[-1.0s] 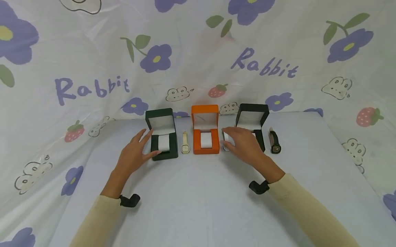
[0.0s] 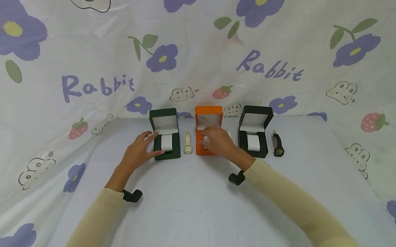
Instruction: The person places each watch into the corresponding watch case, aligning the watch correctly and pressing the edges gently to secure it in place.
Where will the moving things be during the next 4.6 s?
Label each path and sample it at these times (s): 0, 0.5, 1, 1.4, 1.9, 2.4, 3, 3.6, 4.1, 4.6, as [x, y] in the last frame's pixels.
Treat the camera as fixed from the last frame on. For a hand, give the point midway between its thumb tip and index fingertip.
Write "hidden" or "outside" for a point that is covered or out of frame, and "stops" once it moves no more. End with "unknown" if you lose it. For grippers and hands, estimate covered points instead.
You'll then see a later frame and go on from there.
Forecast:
right hand: [202, 138] [194, 139] [193, 144] [191, 144] [189, 146] [188, 147] [188, 146] [188, 146] [189, 145] [190, 142]

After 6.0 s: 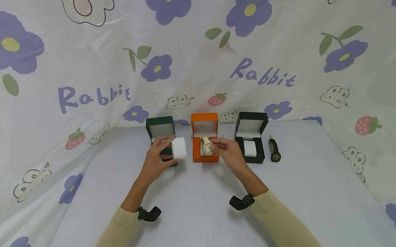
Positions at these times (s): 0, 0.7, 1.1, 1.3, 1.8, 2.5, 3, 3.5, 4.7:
cream-strapped gold watch: [208, 147] [209, 147] [206, 150] [205, 149] [204, 148] [204, 148] [203, 150] [205, 152] [209, 155]
white watch cushion: [179, 148] [197, 151] [198, 151] [198, 151] [196, 148] [197, 149] [197, 149] [199, 150] [204, 153]
left hand: [182, 146] [199, 147] [200, 148] [200, 147] [199, 146] [199, 146] [199, 146] [200, 148] [204, 150]
right hand: [211, 143] [213, 142] [209, 145] [208, 145] [208, 147] [208, 147] [208, 149] [209, 149] [212, 151]

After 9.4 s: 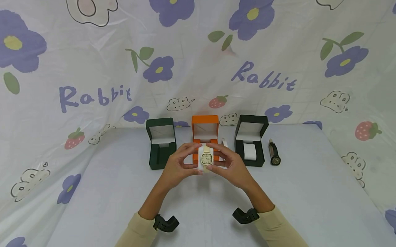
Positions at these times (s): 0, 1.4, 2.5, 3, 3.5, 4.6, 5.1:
cream-strapped gold watch: [207, 158] [205, 157] [201, 156] [196, 154] [186, 152] [171, 149] [166, 148]
white watch cushion: [205, 156] [204, 157] [201, 157] [195, 155] [185, 154] [170, 151] [166, 151]
left hand: [205, 155] [203, 154] [201, 153] [195, 152] [187, 151] [173, 148] [170, 147]

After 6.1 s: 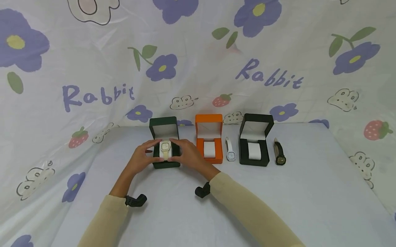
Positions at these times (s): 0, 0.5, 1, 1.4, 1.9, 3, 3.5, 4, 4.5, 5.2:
left hand: [169, 147] [169, 148] [169, 148] [169, 148] [168, 149] [163, 152] stops
right hand: [174, 147] [175, 148] [174, 148] [175, 148] [177, 142] [177, 118] [176, 120] [174, 123] [174, 125] [174, 132]

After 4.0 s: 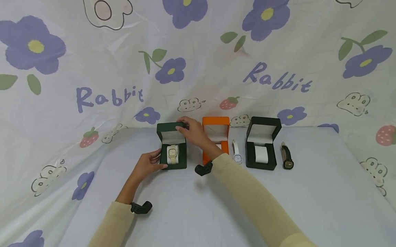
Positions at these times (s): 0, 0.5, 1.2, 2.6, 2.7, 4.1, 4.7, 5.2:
green watch box: [172, 145] [172, 146] [172, 149] [172, 153] stops
left hand: [171, 154] [171, 154] [171, 154] [172, 156] [171, 156] [168, 146] [182, 144] [195, 143]
right hand: [181, 124] [181, 127] [181, 133] [182, 152] [182, 153] [194, 145] [211, 144] [227, 144]

